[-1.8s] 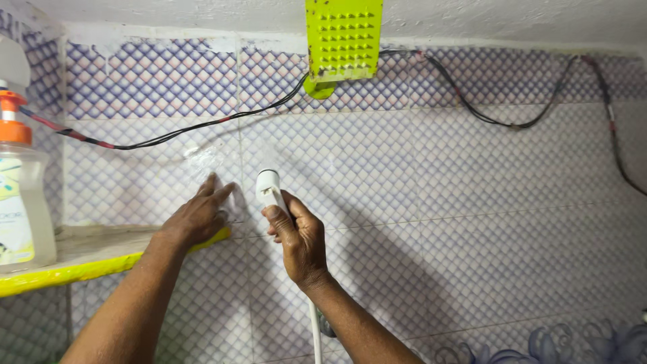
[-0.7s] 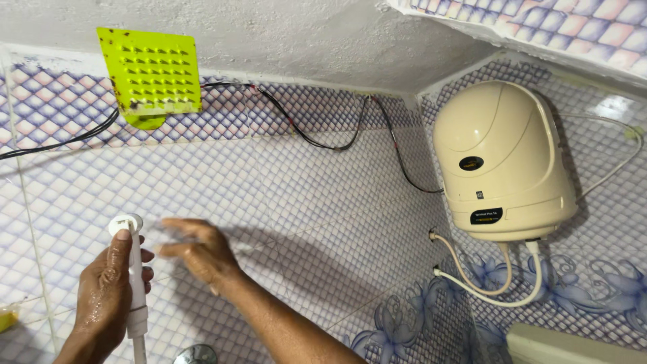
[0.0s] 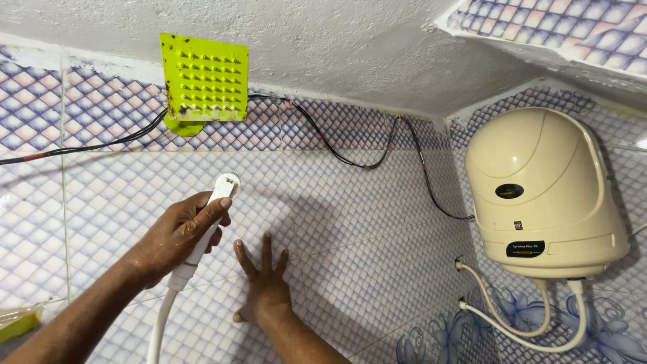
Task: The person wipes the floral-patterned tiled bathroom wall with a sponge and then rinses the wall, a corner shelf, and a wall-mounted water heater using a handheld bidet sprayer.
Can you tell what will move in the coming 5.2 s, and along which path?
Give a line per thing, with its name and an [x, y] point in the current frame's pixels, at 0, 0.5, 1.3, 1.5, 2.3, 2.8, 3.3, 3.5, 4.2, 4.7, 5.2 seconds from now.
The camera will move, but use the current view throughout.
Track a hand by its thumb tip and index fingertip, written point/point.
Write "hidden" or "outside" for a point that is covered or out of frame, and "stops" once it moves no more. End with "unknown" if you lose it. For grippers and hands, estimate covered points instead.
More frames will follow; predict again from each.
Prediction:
white handheld bidet sprayer: [209, 224] [240, 199] [294, 191] [315, 191] [181, 278] [156, 332] outside outside outside [275, 310] [374, 288]
left hand: [222, 199]/[225, 228] [252, 169]/[256, 197] [304, 165]/[308, 189] [322, 166]/[326, 192] [194, 242]/[207, 259] [170, 294]/[183, 316] outside outside outside [289, 288]/[288, 299] [380, 272]/[383, 289]
right hand: [235, 322]/[239, 243] [239, 323]/[240, 245] [254, 327]/[241, 254] [254, 325]/[242, 255] [246, 333]/[239, 257] [245, 334]/[240, 266] outside outside [219, 363]/outside [283, 319]/[261, 325] [388, 283]/[364, 295]

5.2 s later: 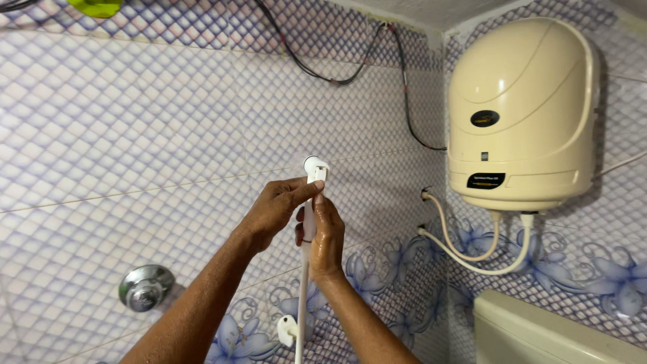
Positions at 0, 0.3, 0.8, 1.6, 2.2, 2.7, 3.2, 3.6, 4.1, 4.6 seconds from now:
white handheld bidet sprayer: [311, 200] [336, 209] [362, 207] [404, 186] [357, 233] [322, 213] [301, 160] [262, 188] [223, 270] [228, 303]
left hand: [317, 184]/[322, 203] [293, 169]/[303, 170] [294, 193]/[302, 164] [294, 194]/[301, 162] [296, 192]/[301, 166] [231, 181]/[221, 142] [181, 161]/[165, 119] [174, 194]/[171, 156] [132, 282]/[139, 268] [130, 283]/[139, 294]
right hand: [325, 196]/[303, 207] [344, 207]/[330, 217] [367, 212]/[355, 218] [408, 186]/[393, 196] [365, 235]/[355, 244] [338, 208]/[322, 223] [310, 157]/[294, 171] [270, 184]/[256, 200] [227, 275]/[215, 291] [237, 306]/[228, 324]

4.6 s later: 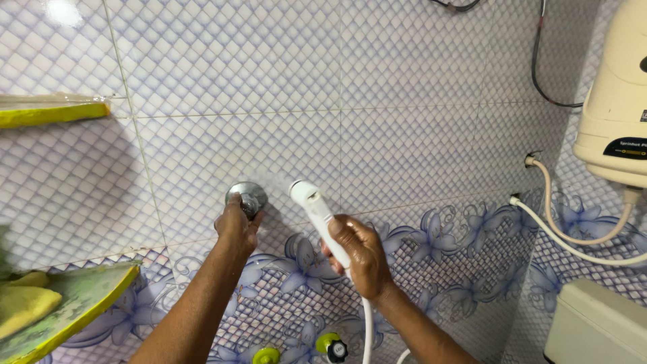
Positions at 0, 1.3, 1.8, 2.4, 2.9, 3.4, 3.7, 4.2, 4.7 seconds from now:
white handheld bidet sprayer: [323, 222] [396, 302] [387, 306] [425, 298] [414, 315] [387, 294] [329, 265] [305, 261] [353, 249]
left hand: [233, 194]/[237, 205] [350, 259]/[357, 262] [353, 259]/[361, 263] [353, 263]/[361, 268] [354, 273]/[364, 267] [347, 256]/[357, 256] [303, 215]/[312, 212] [226, 217]/[235, 216] [343, 202]/[338, 198]
right hand: [334, 226]/[321, 241] [407, 300]/[394, 312] [400, 303]/[390, 320] [428, 301]/[412, 313] [424, 308]/[408, 323] [396, 293]/[383, 308] [339, 264]/[326, 279] [321, 259]/[307, 271] [370, 246]/[355, 258]

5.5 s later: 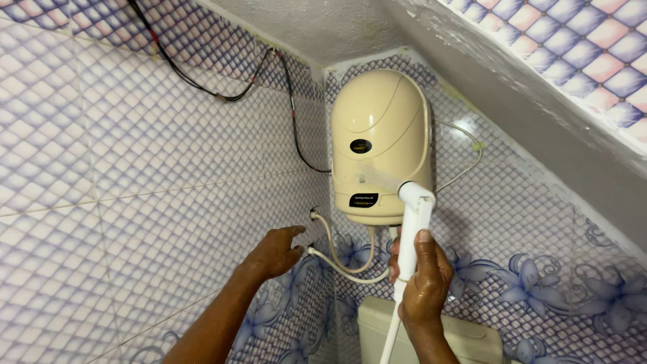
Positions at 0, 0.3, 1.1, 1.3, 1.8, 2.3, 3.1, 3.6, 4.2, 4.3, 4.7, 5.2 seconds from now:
white handheld bidet sprayer: [411, 235] [440, 187] [405, 151] [401, 131] [347, 159] [416, 155] [435, 111] [393, 76] [353, 134] [353, 154] [394, 204] [390, 273]
left hand: [300, 251]/[301, 230] [326, 226]/[324, 209] [350, 158]/[350, 156] [349, 156]/[352, 159] [324, 173]/[330, 172] [346, 189]/[352, 191] [371, 181]/[370, 169] [337, 179]/[335, 166] [320, 186]/[326, 182] [323, 189]/[328, 179] [356, 203]/[361, 208] [366, 231]/[379, 235]
right hand: [432, 234]/[405, 233] [447, 185]/[422, 188] [407, 138]/[400, 160] [394, 122]/[390, 141] [342, 151]/[350, 174] [413, 142]/[411, 159] [439, 95]/[426, 116] [393, 59]/[386, 80] [350, 119]/[353, 138] [349, 143]/[354, 162] [391, 197]/[388, 216] [393, 265]/[388, 282]

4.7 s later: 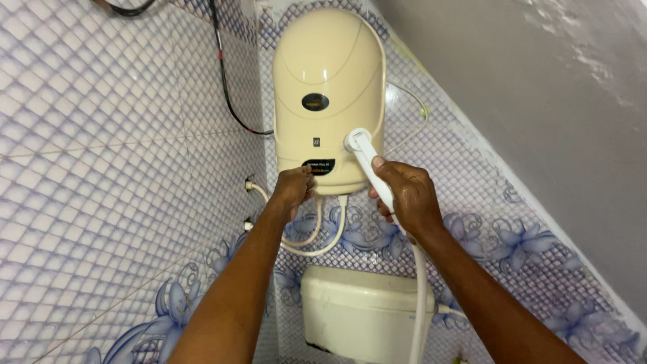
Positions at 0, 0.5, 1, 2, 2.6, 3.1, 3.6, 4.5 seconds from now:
white handheld bidet sprayer: [375, 172] [367, 252] [322, 305] [345, 320] [406, 334] [447, 346] [449, 331] [406, 311]
left hand: [309, 170]/[314, 176] [323, 202]/[335, 206] [310, 261]/[322, 269] [332, 280]/[346, 297] [393, 337]/[398, 335] [429, 349]/[429, 339] [458, 338]/[455, 328] [406, 303]/[412, 309]
right hand: [374, 164]/[365, 186] [373, 244]/[363, 261] [325, 305]/[317, 313] [348, 317]/[337, 335] [413, 333]/[397, 338] [462, 345]/[440, 347] [461, 339]/[446, 337] [414, 310]/[403, 311]

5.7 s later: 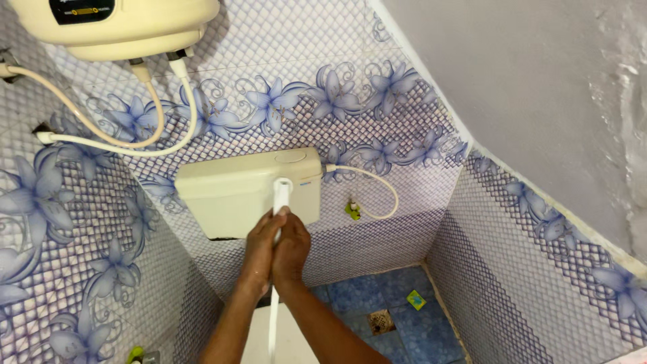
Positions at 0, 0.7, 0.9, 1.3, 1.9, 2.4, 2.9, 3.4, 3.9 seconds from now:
white handheld bidet sprayer: [280, 210] [288, 233] [266, 221] [220, 198] [283, 70] outside outside outside outside
left hand: [278, 214]/[282, 210] [288, 233]/[291, 233] [269, 221]/[268, 218] [216, 202]/[234, 198] [277, 68]/[287, 67] outside outside outside/[302, 4] outside/[300, 3]
right hand: [286, 218]/[272, 218] [295, 235]/[280, 239] [276, 220]/[261, 231] [227, 190]/[219, 207] [294, 75]/[272, 76] outside outside outside outside

